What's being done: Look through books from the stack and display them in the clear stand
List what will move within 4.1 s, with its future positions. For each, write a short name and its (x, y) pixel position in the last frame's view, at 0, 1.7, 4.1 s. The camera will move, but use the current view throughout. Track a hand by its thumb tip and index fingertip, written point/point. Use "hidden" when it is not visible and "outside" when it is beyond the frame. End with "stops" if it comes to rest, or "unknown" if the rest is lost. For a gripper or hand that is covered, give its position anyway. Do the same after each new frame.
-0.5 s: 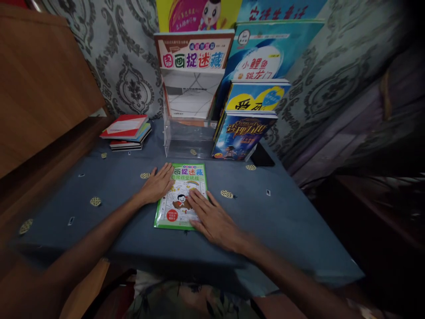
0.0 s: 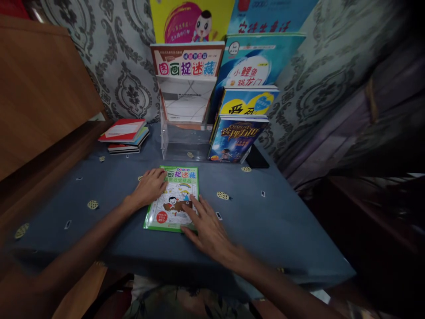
green-bordered picture puzzle book: (174, 197) hidden (187, 63)
right hand: (184, 227)/(180, 205) (189, 187)/(186, 184) (210, 82)/(206, 80)

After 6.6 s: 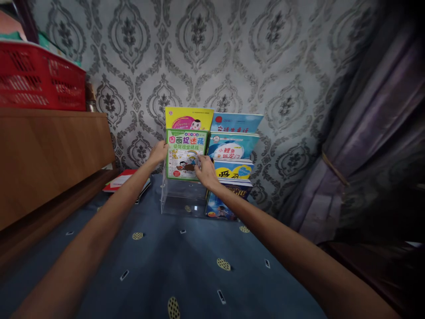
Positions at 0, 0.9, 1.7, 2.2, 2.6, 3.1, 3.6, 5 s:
red-bordered picture puzzle book: (120, 181) (120, 181) (120, 181) (120, 181) (120, 181) (120, 181) (120, 181) (123, 216)
left hand: (168, 145)/(169, 149) (169, 149)/(168, 150) (167, 151)/(165, 154) (172, 153)/(173, 150) (171, 154)/(173, 149) (171, 154)/(173, 150) (155, 165)/(153, 162) (129, 236)/(134, 234)
right hand: (196, 165)/(193, 155) (197, 168)/(195, 159) (200, 172)/(198, 162) (200, 172)/(197, 163) (201, 173)/(197, 164) (200, 173)/(196, 163) (198, 190)/(190, 179) (185, 249)/(177, 244)

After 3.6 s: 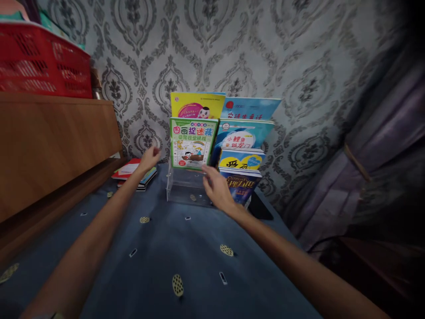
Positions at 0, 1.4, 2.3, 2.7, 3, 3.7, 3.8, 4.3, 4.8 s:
red-bordered picture puzzle book: (129, 168) (131, 201) (168, 241) (172, 242) (171, 243) (173, 242) (172, 244) (177, 242) (173, 248)
left hand: (161, 154)/(159, 151) (136, 220)/(141, 219) (132, 267)/(153, 256) (151, 275)/(160, 251) (180, 263)/(179, 246) (179, 252)/(179, 251) (181, 249)/(178, 250) (180, 241)/(179, 243) (193, 258)/(188, 248)
right hand: (204, 179)/(196, 168) (189, 234)/(181, 230) (193, 232)/(187, 226) (198, 223)/(191, 220) (204, 214)/(198, 211) (201, 218)/(195, 216) (201, 217)/(194, 218) (202, 217)/(196, 224) (199, 221)/(194, 225)

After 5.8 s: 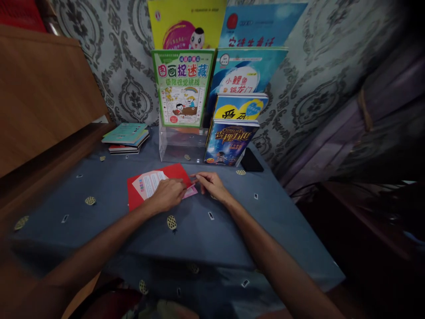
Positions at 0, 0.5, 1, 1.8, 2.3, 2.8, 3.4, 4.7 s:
left hand: (185, 190)/(184, 192) (162, 181)/(157, 176) (154, 177)/(149, 174) (167, 170)/(171, 168) (178, 169)/(186, 166) (175, 202)/(187, 200) (178, 212)/(182, 209) (141, 216)/(150, 208)
right hand: (194, 175)/(188, 180) (191, 188)/(187, 191) (180, 176)/(174, 174) (183, 172)/(181, 163) (186, 171)/(183, 158) (180, 173)/(181, 162) (183, 200)/(177, 192) (190, 213)/(179, 214)

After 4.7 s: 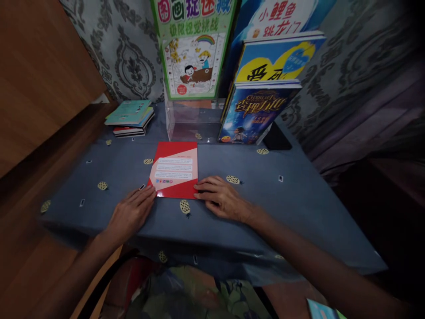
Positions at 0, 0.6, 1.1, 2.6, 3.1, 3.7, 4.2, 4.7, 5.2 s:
red-bordered picture puzzle book: (175, 168) (175, 168) (175, 168) (172, 165) (168, 131) (170, 167) stops
left hand: (153, 203)/(161, 194) (156, 180)/(160, 176) (165, 154)/(167, 148) (163, 153)/(167, 139) (147, 140)/(154, 131) (154, 175)/(168, 165) (165, 159)/(169, 152) (188, 152)/(196, 147) (188, 152)/(196, 146)
right hand: (204, 198)/(192, 199) (205, 200)/(192, 199) (200, 188)/(189, 184) (189, 160)/(202, 133) (192, 149)/(185, 146) (196, 165)/(185, 161) (192, 168)/(188, 158) (192, 169)/(188, 157) (192, 168)/(190, 153)

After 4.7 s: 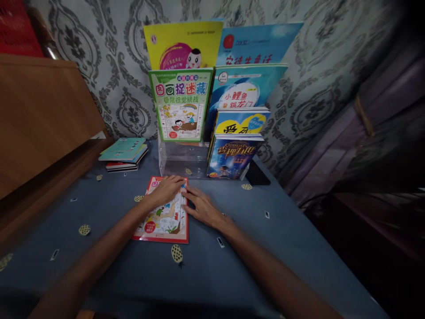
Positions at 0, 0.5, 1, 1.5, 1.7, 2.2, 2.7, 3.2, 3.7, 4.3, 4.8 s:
red-bordered picture puzzle book: (163, 208) (163, 208) (163, 208) (163, 208) (163, 208) (163, 208) (164, 207) (164, 207) (164, 207) (160, 219) (158, 207)
left hand: (179, 188)/(187, 183) (179, 188)/(187, 183) (179, 190)/(185, 187) (176, 221)/(189, 218) (178, 243)/(187, 234) (178, 242)/(181, 235) (175, 238)/(181, 234) (176, 242)/(183, 236) (147, 250)/(159, 239) (127, 231)/(130, 226) (142, 203)/(141, 200)
right hand: (182, 206)/(179, 194) (183, 205)/(181, 189) (185, 188)/(183, 179) (183, 190)/(183, 180) (183, 189)/(183, 180) (184, 197)/(180, 188) (186, 224)/(180, 223) (193, 245)/(180, 241) (193, 250)/(180, 245) (155, 303)/(149, 274) (116, 300)/(120, 261)

